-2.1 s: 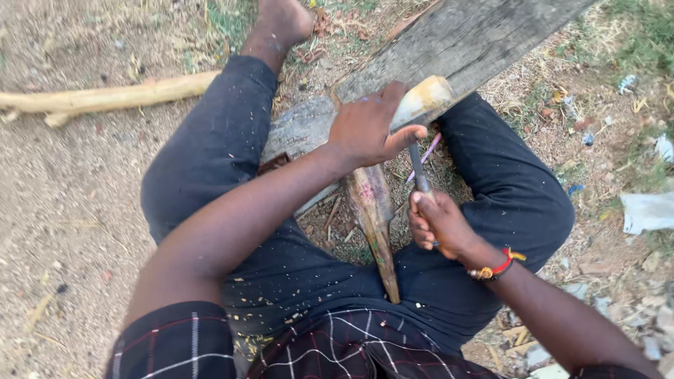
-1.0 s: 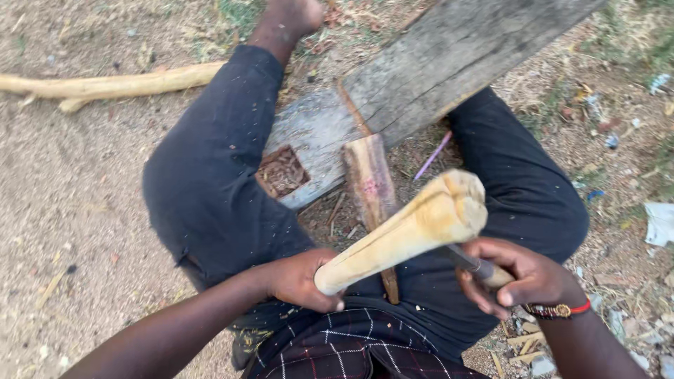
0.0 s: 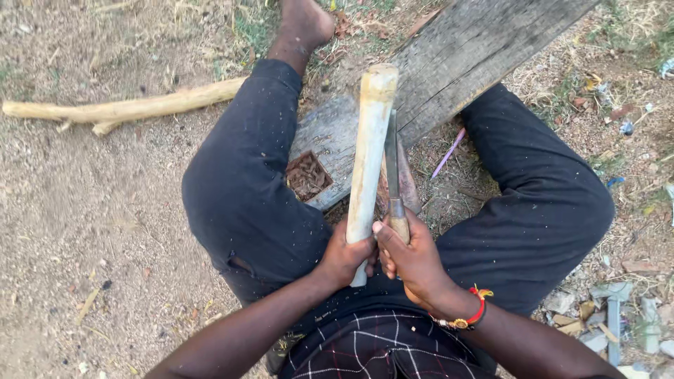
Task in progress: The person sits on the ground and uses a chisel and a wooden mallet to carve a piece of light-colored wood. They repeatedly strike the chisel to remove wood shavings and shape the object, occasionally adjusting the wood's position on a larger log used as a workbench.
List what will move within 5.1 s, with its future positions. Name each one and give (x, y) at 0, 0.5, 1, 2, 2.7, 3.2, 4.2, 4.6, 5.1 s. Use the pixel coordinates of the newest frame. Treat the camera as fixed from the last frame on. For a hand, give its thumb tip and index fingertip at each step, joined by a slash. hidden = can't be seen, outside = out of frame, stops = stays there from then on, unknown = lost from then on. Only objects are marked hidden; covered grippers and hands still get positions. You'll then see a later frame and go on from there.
light-colored wood piece: (369, 171) (367, 172) (439, 164) (395, 84) (413, 109) (419, 128) (342, 119) (341, 106) (345, 99)
wooden-handled chisel: (395, 198) (408, 196) (487, 215) (507, 74) (442, 118) (601, 55) (474, 121) (458, 118) (423, 102)
left hand: (376, 239)/(378, 231) (378, 239)/(374, 223) (364, 229)/(367, 209) (373, 157)/(370, 144) (355, 128)/(381, 164) (368, 182)/(376, 177) (347, 152)/(322, 164) (342, 137)/(324, 162) (350, 152)/(334, 143)
right hand: (377, 227)/(384, 234) (398, 230)/(404, 229) (477, 243)/(484, 245) (552, 73)/(566, 62) (365, 196)/(373, 183) outside (479, 113)/(486, 95) (467, 98)/(469, 90) (448, 88)/(450, 69)

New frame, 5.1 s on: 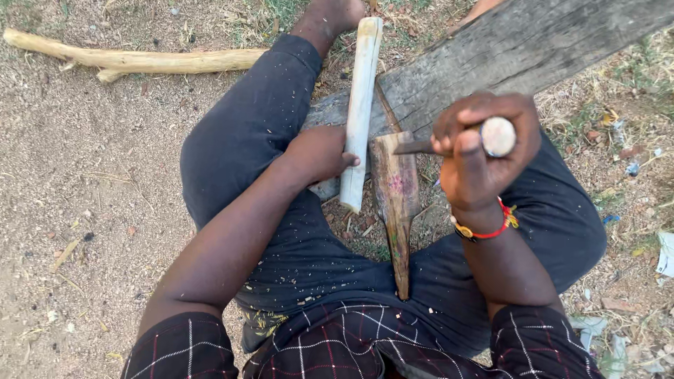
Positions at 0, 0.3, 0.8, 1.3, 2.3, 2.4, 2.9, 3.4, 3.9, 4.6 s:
light-colored wood piece: (360, 113) (357, 108) (353, 106) (352, 107) (353, 108) (354, 108) (352, 111) (296, 181) stops
wooden-handled chisel: (442, 145) (408, 104) (391, 103) (390, 115) (395, 103) (398, 101) (386, 116) (380, 112) (390, 87) (381, 82)
wooden mallet: (397, 205) (397, 205) (397, 205) (397, 205) (397, 205) (397, 205) (397, 205) (397, 205) (397, 205) (385, 194)
left hand: (355, 164)/(341, 150) (352, 165)/(339, 155) (359, 167)/(346, 158) (362, 166)/(344, 153) (362, 165)/(344, 151) (363, 165)/(343, 152) (357, 164)/(344, 148) (367, 27)/(382, 16) (377, 109)/(405, 26) (406, 102)/(399, 85)
right hand: (471, 140)/(476, 116) (435, 84)/(436, 71) (419, 87)/(413, 70) (424, 111)/(408, 91) (428, 81)/(411, 70) (433, 73)/(415, 63) (401, 111)/(391, 95) (383, 76)/(381, 74) (375, 94)/(405, 10) (381, 256)/(397, 229)

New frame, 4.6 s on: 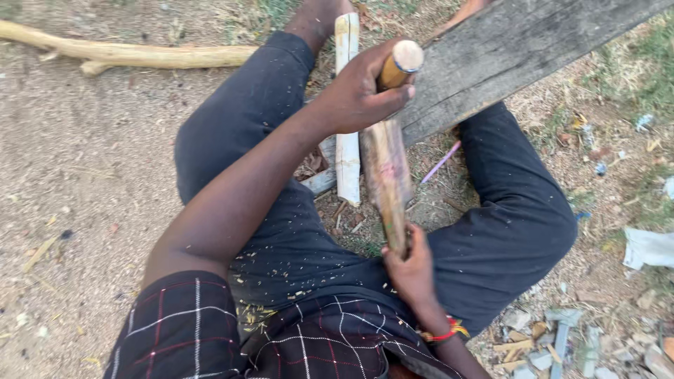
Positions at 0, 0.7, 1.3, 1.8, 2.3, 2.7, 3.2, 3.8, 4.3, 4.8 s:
light-colored wood piece: (347, 139) (347, 139) (347, 139) (347, 139) (332, 110) (349, 115) (357, 135) (355, 141) stops
wooden-handled chisel: (392, 74) (362, 53) (326, 30) (324, 24) (345, 38) (358, 55) (389, 83) (393, 83) (397, 81) (401, 85)
wooden mallet: (389, 185) (589, 224) (383, 161) (388, 151) stops
left hand: (414, 92)/(408, 76) (397, 58)/(383, 57) (360, 22)/(348, 28) (355, 13)/(345, 15) (377, 32)/(364, 14) (394, 51)/(382, 49) (428, 85)/(412, 79) (432, 84)/(413, 80) (433, 77)/(417, 75) (437, 85)/(419, 83)
right hand: (383, 247)/(397, 221) (457, 182)/(470, 183) (376, 214)/(385, 212) (319, 194)/(313, 165) (353, 193)/(357, 167) (349, 195)/(361, 160) stops

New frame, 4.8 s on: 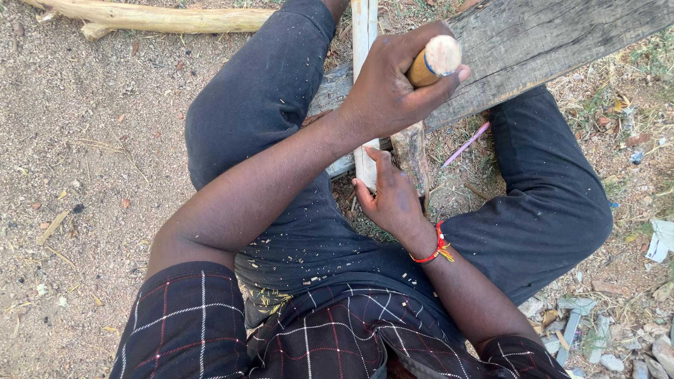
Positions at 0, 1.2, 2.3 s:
wooden-handled chisel: (423, 72) (411, 66) (413, 54)
left hand: (466, 77)/(445, 71) (454, 65)/(431, 69) (453, 55)/(438, 54)
right hand: (357, 181)/(372, 148) (362, 195)/(349, 166) (367, 200)/(346, 176)

